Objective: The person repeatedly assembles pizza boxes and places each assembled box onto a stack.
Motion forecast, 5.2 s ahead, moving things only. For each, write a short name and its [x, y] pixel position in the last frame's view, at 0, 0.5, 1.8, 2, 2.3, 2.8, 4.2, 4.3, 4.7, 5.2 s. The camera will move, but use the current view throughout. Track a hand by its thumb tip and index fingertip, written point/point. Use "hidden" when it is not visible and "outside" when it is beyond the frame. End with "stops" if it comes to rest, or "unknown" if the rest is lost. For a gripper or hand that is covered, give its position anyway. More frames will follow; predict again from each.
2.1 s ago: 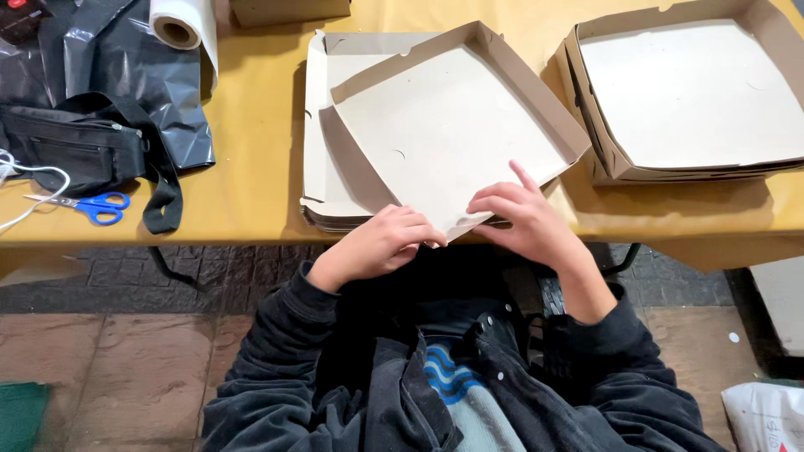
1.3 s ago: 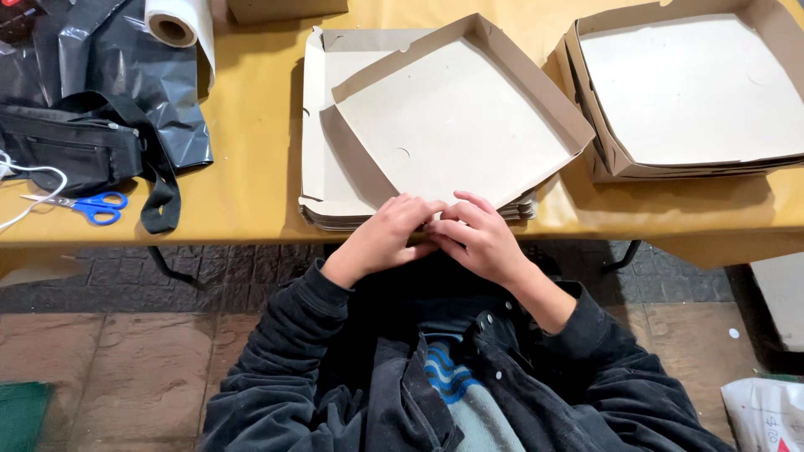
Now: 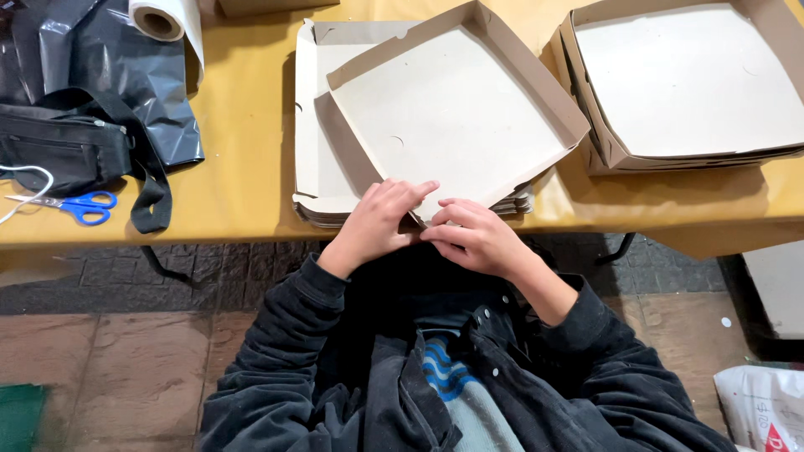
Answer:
cardboard pizza box tray: [452, 113] [453, 113] [506, 80] [576, 72] [675, 63] [715, 54] [705, 61] stops
cardboard pizza box tray: [329, 136] [329, 136] [329, 136] [329, 136] [329, 136] [329, 136] [329, 136] [329, 136] [329, 136] [405, 108]
left hand: [426, 236]/[436, 184] [435, 237]/[441, 190] [475, 218]/[463, 216] [516, 198]/[503, 199] [586, 175]/[578, 174] [625, 151]/[627, 147] [525, 205]/[544, 167] [509, 213]/[523, 182] [440, 207]/[441, 191] [415, 191]/[413, 191]
right hand: [429, 239]/[423, 235] [424, 222]/[418, 218] [595, 148]/[596, 152] [667, 150]/[652, 156] [743, 158]/[731, 157] [781, 134]/[774, 132] [664, 164]/[662, 156] [649, 161]/[642, 154] [577, 141]/[571, 135] [525, 156]/[520, 151]

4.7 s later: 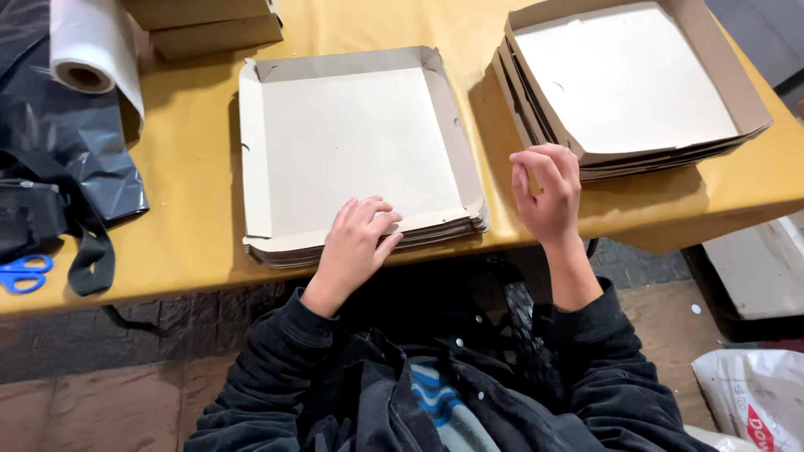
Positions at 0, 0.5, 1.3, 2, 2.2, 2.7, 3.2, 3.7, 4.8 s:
left hand: [399, 236]/[399, 220] [372, 223]/[371, 222] [348, 211]/[351, 210] [359, 217]/[362, 216] [361, 221]/[361, 220] [278, 243]/[278, 239] [329, 265]/[329, 259] [378, 273]/[378, 272] [384, 266]/[379, 250]
right hand: [520, 162]/[514, 158] [475, 180]/[469, 175] [487, 182]/[480, 174] [457, 191]/[459, 179] [458, 195]/[457, 181] [463, 193]/[463, 187] [496, 164]/[494, 159] [461, 186]/[465, 162] [383, 259]/[383, 250]

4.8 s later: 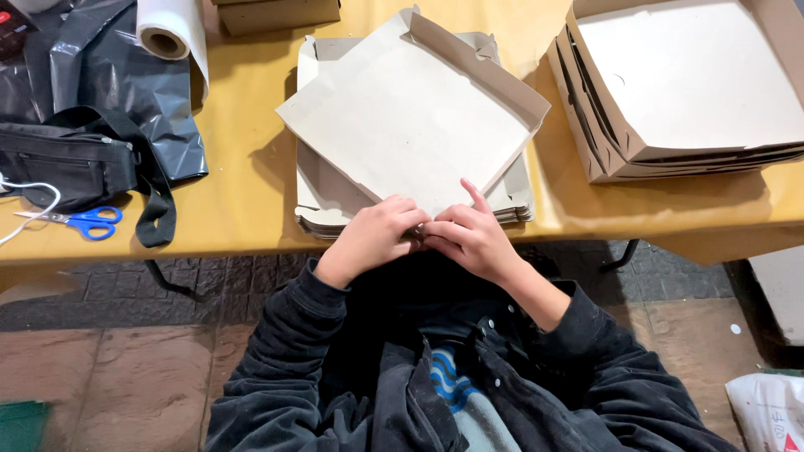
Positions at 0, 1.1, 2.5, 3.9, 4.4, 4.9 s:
cardboard pizza box tray: [413, 124] [427, 126] [436, 131] [431, 132] [440, 123] [443, 138]
left hand: [422, 246]/[419, 230] [315, 199]/[323, 204] [436, 249]/[430, 241] [363, 199]/[366, 191] [354, 206]/[355, 205] [415, 254]/[410, 247]
right hand: [423, 238]/[424, 229] [504, 215]/[504, 207] [433, 242]/[431, 219] [478, 239]/[473, 230] [536, 205]/[533, 197] [529, 193]/[517, 179]

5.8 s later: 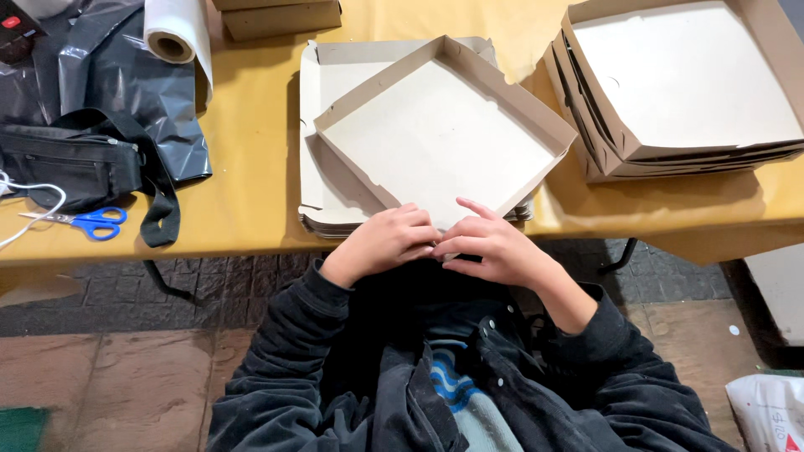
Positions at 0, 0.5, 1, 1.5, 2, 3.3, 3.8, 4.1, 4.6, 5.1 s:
cardboard pizza box tray: [442, 141] [447, 139] [448, 137] [444, 136] [428, 134] [709, 47] [721, 45] [723, 49] [715, 53] [705, 65]
left hand: [439, 253]/[428, 244] [440, 261]/[433, 240] [445, 262]/[434, 238] [431, 249]/[423, 235] [400, 235]/[397, 229] [637, 145]/[626, 141] [648, 136]/[641, 125] [655, 142]/[644, 131] [651, 134]/[645, 124] [639, 151]/[621, 145]
right hand: [441, 264]/[432, 253] [448, 271]/[443, 256] [438, 247]/[435, 238] [450, 243]/[450, 226] [520, 189]/[518, 183] [684, 144]/[732, 121] [646, 151]/[678, 129] [649, 150]/[683, 134] [648, 154]/[674, 140] [645, 154]/[668, 144]

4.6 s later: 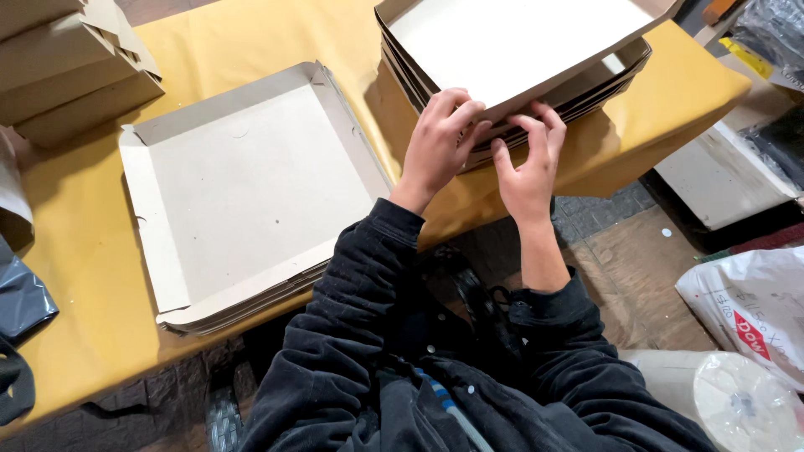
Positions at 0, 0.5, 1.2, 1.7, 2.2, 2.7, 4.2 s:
cardboard pizza box tray: [518, 25] [517, 37] [511, 41] stops
left hand: [490, 120]/[481, 112] [491, 137]/[476, 134] [392, 215]/[388, 192] [312, 284]/[307, 261] [287, 278]/[290, 273] [277, 258]/[274, 259] [200, 314]/[205, 311]
right hand: [496, 140]/[512, 120] [494, 140]/[509, 125] [423, 180]/[426, 166] [375, 227]/[370, 207] [389, 206]/[378, 190] [406, 207]/[388, 197] [394, 206]/[390, 192]

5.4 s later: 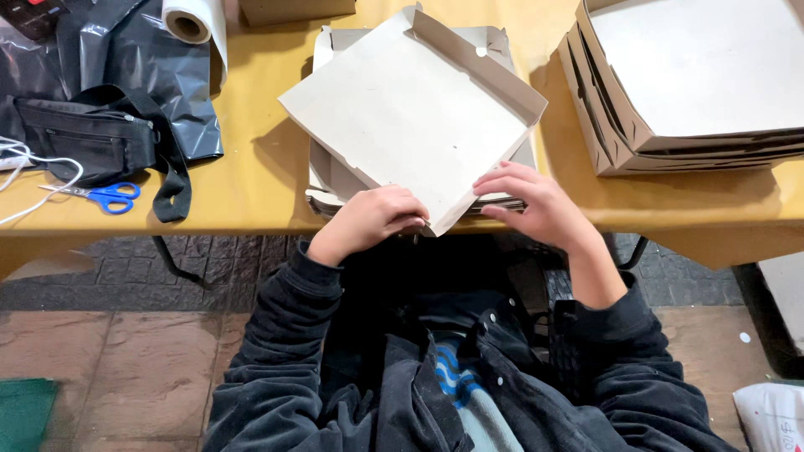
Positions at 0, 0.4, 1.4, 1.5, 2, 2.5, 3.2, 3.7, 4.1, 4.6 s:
cardboard pizza box tray: [415, 119] [416, 119] [417, 112] [417, 112] [429, 115] [449, 124] stops
left hand: [426, 224]/[422, 220] [430, 225]/[428, 219] [430, 230]/[434, 215] [432, 230]/[434, 213] [401, 204]/[400, 183] [360, 206]/[358, 203] [425, 232]/[435, 228] [445, 248]/[432, 224] [449, 250]/[439, 220] [403, 211]/[402, 198]
right hand: [477, 211]/[471, 193] [445, 240]/[438, 226] [431, 222]/[436, 209] [431, 221]/[437, 208] [457, 222]/[465, 214] [531, 205]/[538, 199] [485, 202]/[483, 176] [435, 228]/[434, 222] [429, 224]/[435, 220] [425, 239]/[433, 198]

